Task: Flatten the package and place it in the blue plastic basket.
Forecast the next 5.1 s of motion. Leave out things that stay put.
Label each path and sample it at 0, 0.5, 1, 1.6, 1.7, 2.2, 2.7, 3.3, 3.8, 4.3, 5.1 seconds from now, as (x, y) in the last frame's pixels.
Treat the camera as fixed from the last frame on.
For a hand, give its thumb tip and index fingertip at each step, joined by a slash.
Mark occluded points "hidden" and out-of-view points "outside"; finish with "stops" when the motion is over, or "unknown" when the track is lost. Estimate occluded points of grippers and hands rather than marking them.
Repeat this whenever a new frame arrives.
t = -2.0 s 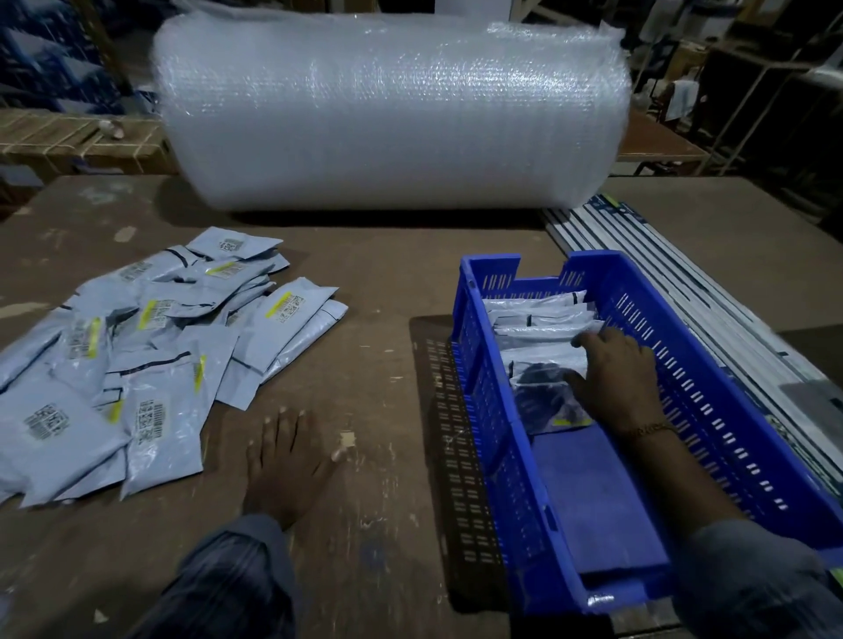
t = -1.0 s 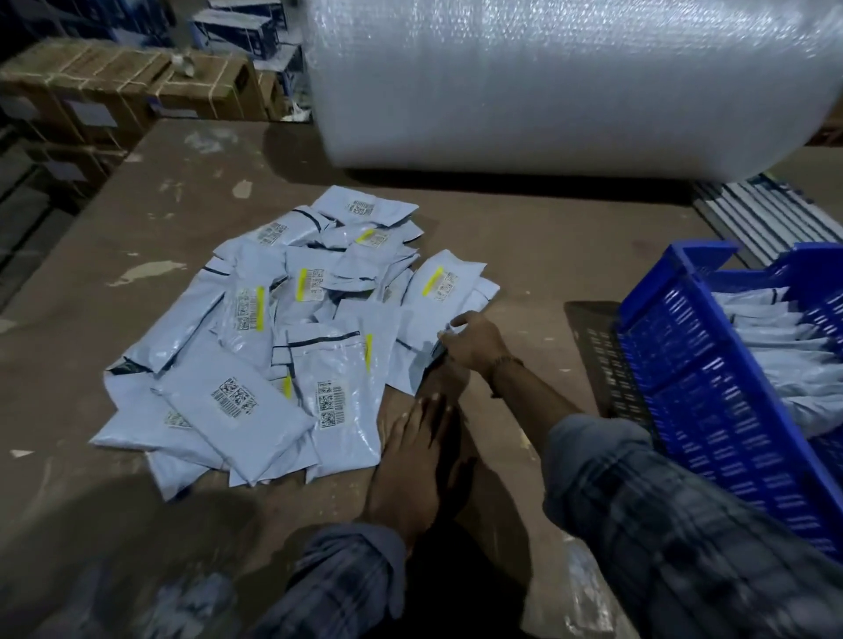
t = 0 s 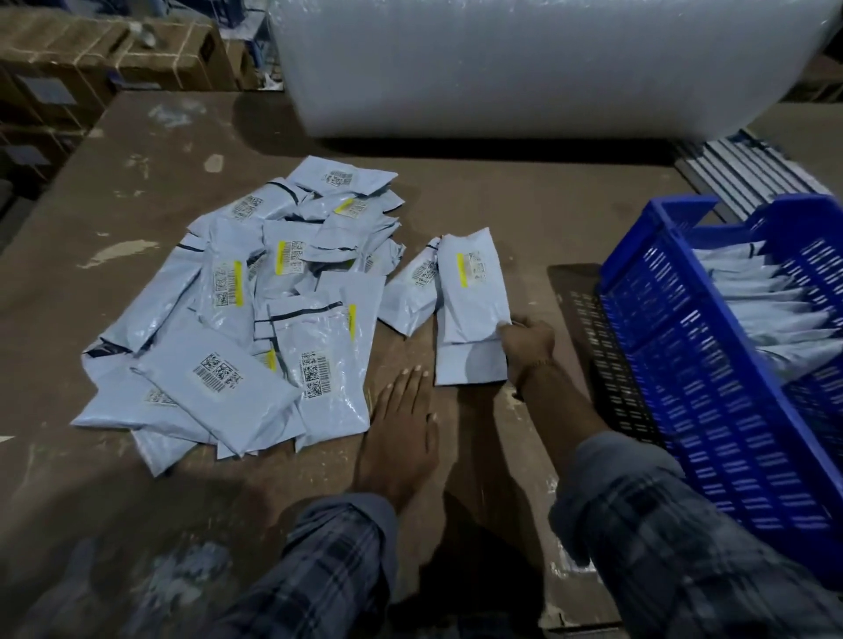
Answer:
white mailer with yellow-striped label: (473, 286) (523, 309) (550, 405) (578, 404) (566, 431) (503, 465) (476, 475) (477, 473) (477, 474) (476, 477) (467, 479)
white mailer with yellow-striped label and black band: (469, 345) (487, 360) (516, 523) (470, 374) (467, 357) (465, 347) stops
left hand: (430, 414)/(424, 374) (426, 409)/(420, 370) (496, 502)/(505, 462) (472, 381)/(441, 348) (470, 364)/(431, 335) (475, 396)/(470, 376) (461, 446)/(448, 405) (461, 444)/(451, 405) (466, 465)/(461, 419) (464, 483)/(465, 436) (453, 471)/(441, 422)
right hand: (495, 329)/(496, 326) (568, 338)/(562, 336) (612, 445)/(597, 434) (649, 439)/(633, 427) (645, 450)/(626, 446) (569, 449)/(548, 433) (503, 464)/(511, 418) (499, 457)/(499, 415) (498, 454)/(504, 415) (495, 465)/(496, 425) (493, 476)/(491, 434)

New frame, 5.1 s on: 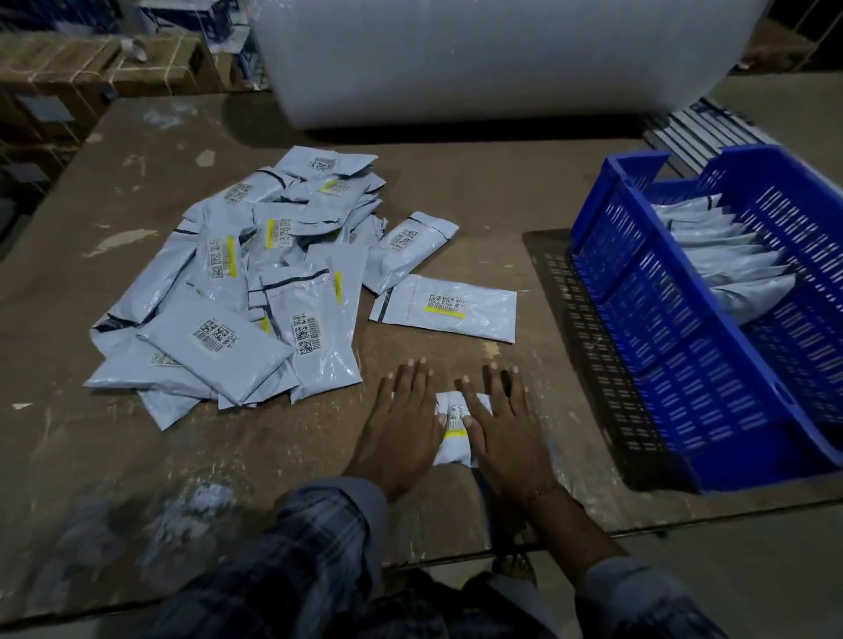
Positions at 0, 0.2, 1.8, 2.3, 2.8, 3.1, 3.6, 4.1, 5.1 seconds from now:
white mailer with yellow-striped label: (453, 427) (453, 429) (751, 275) (706, 318) (720, 312) (755, 316) stops
white mailer with yellow-striped label and black band: (445, 307) (445, 307) (445, 307) (445, 307) (445, 307) (445, 307) (445, 307) (452, 341) (491, 407)
right hand: (473, 415)/(471, 379) (472, 406)/(469, 371) outside/(836, 260) (780, 311)/(766, 297) (764, 286)/(772, 264) (644, 263)/(643, 248) (497, 353)/(490, 312) (472, 421)/(474, 368) (502, 397)/(506, 357)

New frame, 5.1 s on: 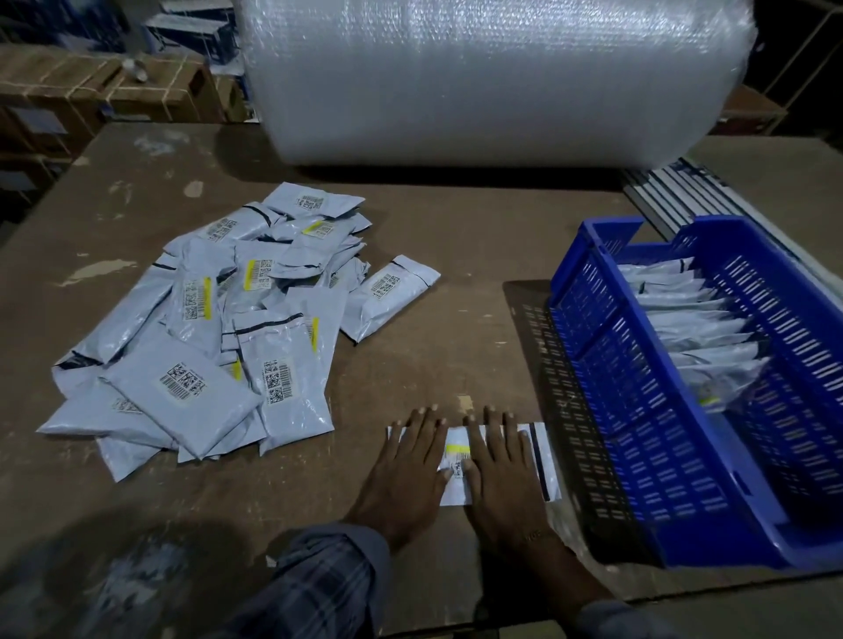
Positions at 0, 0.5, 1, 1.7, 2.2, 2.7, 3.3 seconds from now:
left hand: (446, 464)/(436, 419) (440, 455)/(431, 412) (444, 450)/(431, 407) (452, 456)/(444, 413) (452, 452)/(440, 406) (447, 448)/(432, 404) (446, 435)/(437, 396)
right hand: (472, 457)/(478, 415) (476, 473)/(476, 429) (479, 475)/(478, 430) (487, 458)/(484, 418) (488, 468)/(485, 424) (483, 473)/(486, 428) (477, 480)/(482, 433)

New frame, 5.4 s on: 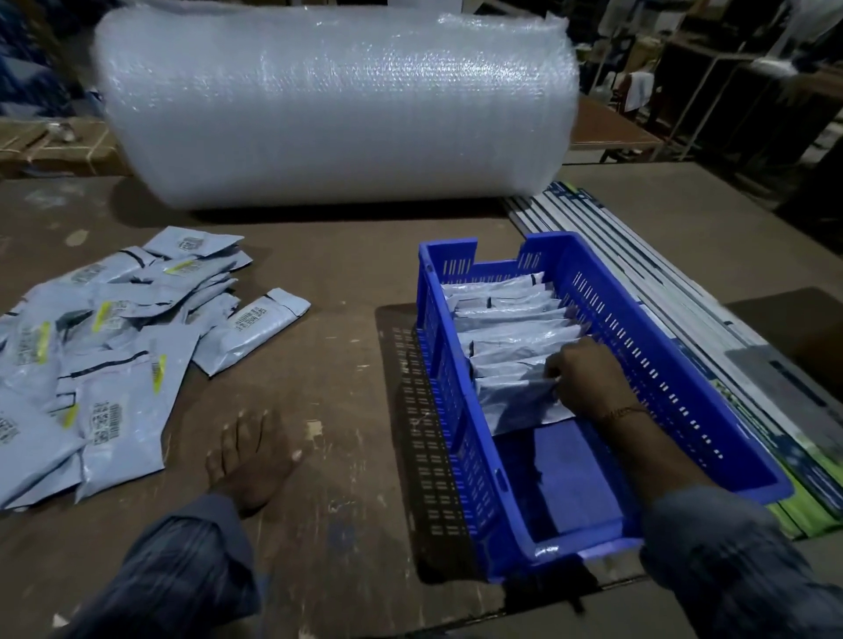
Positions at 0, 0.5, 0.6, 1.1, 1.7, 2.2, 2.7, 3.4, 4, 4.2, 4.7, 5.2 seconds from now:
white mailer with yellow-striped label and black band: (523, 402) (522, 406) (522, 406) (525, 405) (500, 389) stops
white mailer with plain barcode label: (250, 329) (250, 329) (250, 329) (250, 329) (250, 329) (250, 329) (268, 344) (248, 458) (255, 465) (254, 465) (250, 472) (242, 481)
right hand: (561, 391)/(553, 381) (561, 391)/(553, 383) (559, 390)/(552, 381) (545, 389)/(547, 365) (293, 358)/(307, 341) (254, 357)/(262, 337) (263, 380)/(274, 347) (219, 500)/(252, 450) (274, 471)/(290, 438) (274, 459)/(292, 428) (268, 459)/(295, 433) (264, 469)/(283, 438)

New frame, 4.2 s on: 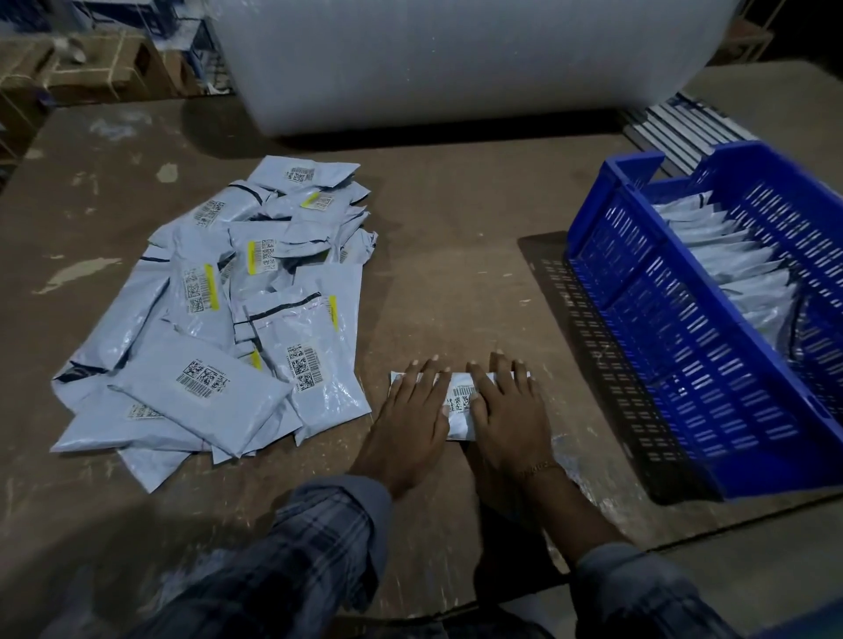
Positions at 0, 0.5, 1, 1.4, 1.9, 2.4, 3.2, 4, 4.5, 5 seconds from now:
white mailer with plain barcode label: (460, 403) (458, 410) (454, 419) (449, 423) (450, 426) (449, 427) (443, 433) (445, 434) (457, 434) (461, 438)
left hand: (440, 407)/(443, 370) (432, 396)/(422, 362) (429, 396)/(421, 362) (424, 402)/(420, 364) (431, 409)/(430, 370) (430, 418)/(430, 381) (425, 408)/(415, 372) (434, 399)/(414, 366) (437, 384)/(415, 355) (400, 400)/(395, 365)
right hand: (480, 397)/(479, 366) (482, 397)/(486, 371) (479, 407)/(481, 376) (477, 420)/(477, 387) (472, 415)/(475, 381) (470, 407)/(475, 373) (466, 414)/(467, 377) (465, 401)/(473, 366) (488, 398)/(511, 367) (521, 421)/(545, 385)

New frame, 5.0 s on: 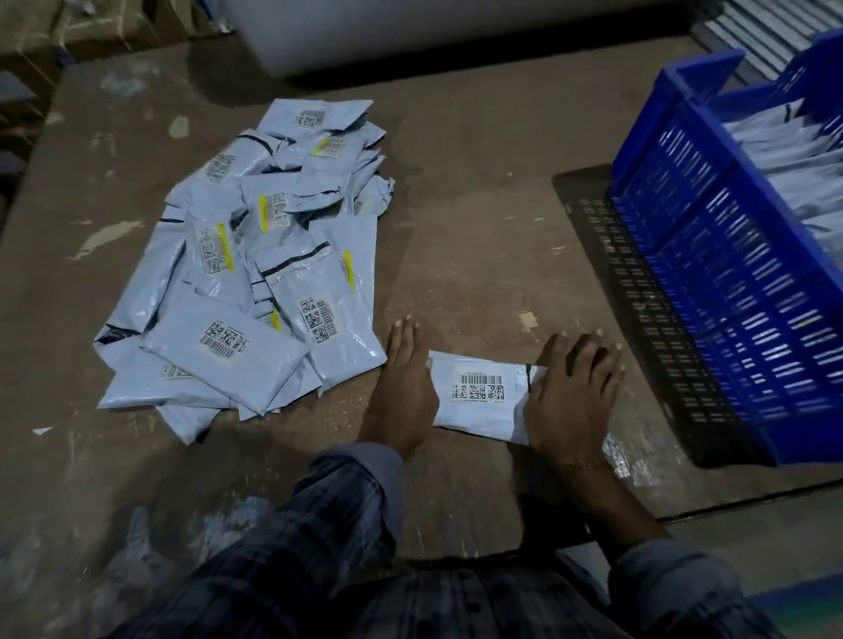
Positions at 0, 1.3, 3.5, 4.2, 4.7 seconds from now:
white mailer with yellow-striped label and black band: outside outside (775, 333) (789, 312) (800, 279)
white mailer with plain barcode label: (483, 397) (589, 280) outside stops
left hand: (420, 358)/(415, 322) (463, 324)/(457, 311) (557, 303)/(525, 278) stops
right hand: (548, 379)/(576, 341) (626, 305)/(629, 278) outside outside outside/(813, 255)

